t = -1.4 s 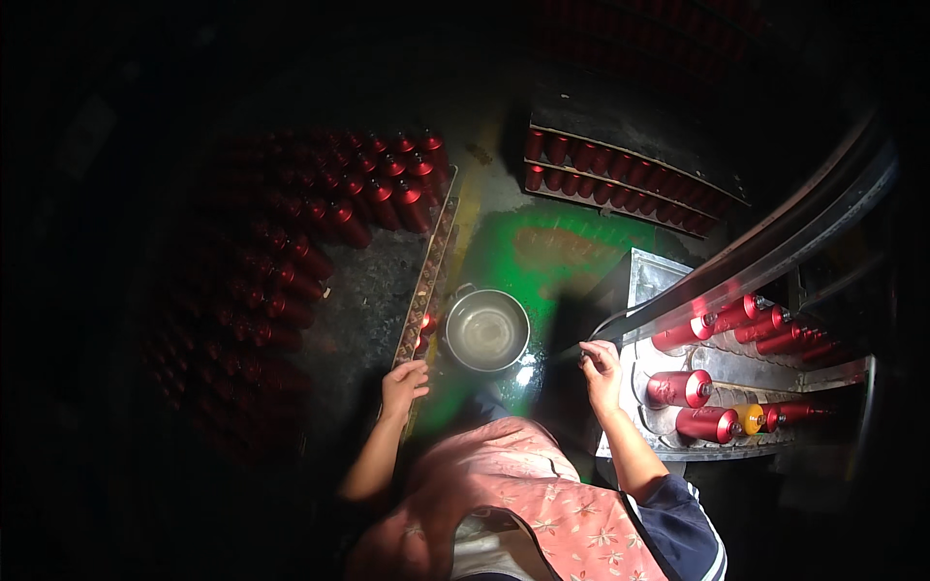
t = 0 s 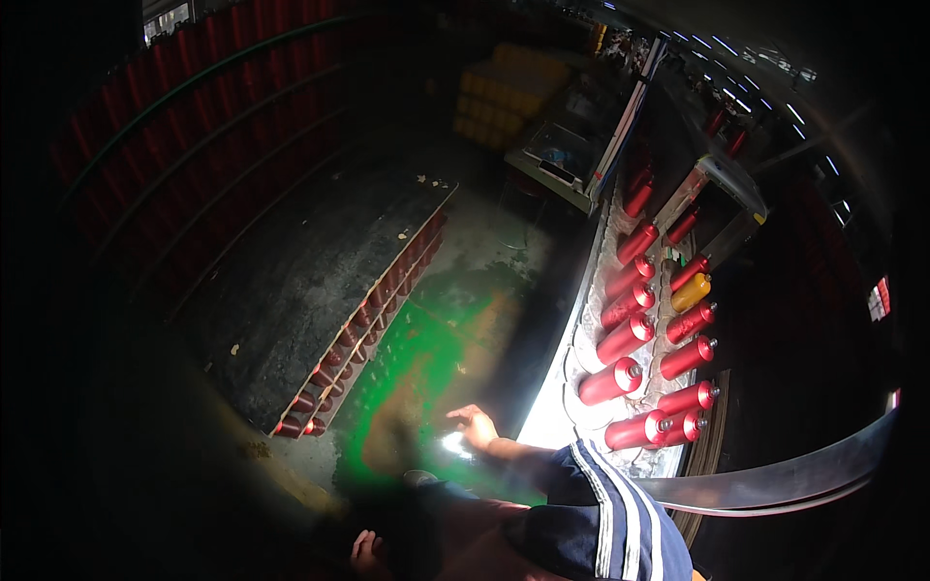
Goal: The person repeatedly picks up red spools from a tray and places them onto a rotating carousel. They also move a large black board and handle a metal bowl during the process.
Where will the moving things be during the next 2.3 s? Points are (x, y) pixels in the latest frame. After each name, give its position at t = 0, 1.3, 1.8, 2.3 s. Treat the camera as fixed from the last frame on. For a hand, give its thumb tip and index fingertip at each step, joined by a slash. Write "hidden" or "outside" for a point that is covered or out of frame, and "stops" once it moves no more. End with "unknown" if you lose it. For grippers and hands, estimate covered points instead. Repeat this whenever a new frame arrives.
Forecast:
left hand: (370, 538)/(363, 530) (347, 277)/(350, 277) (447, 217)/(448, 218) (533, 229)/(536, 232)
right hand: (459, 429)/(448, 416) (502, 348)/(505, 337) (545, 322)/(552, 315) (545, 352)/(554, 352)

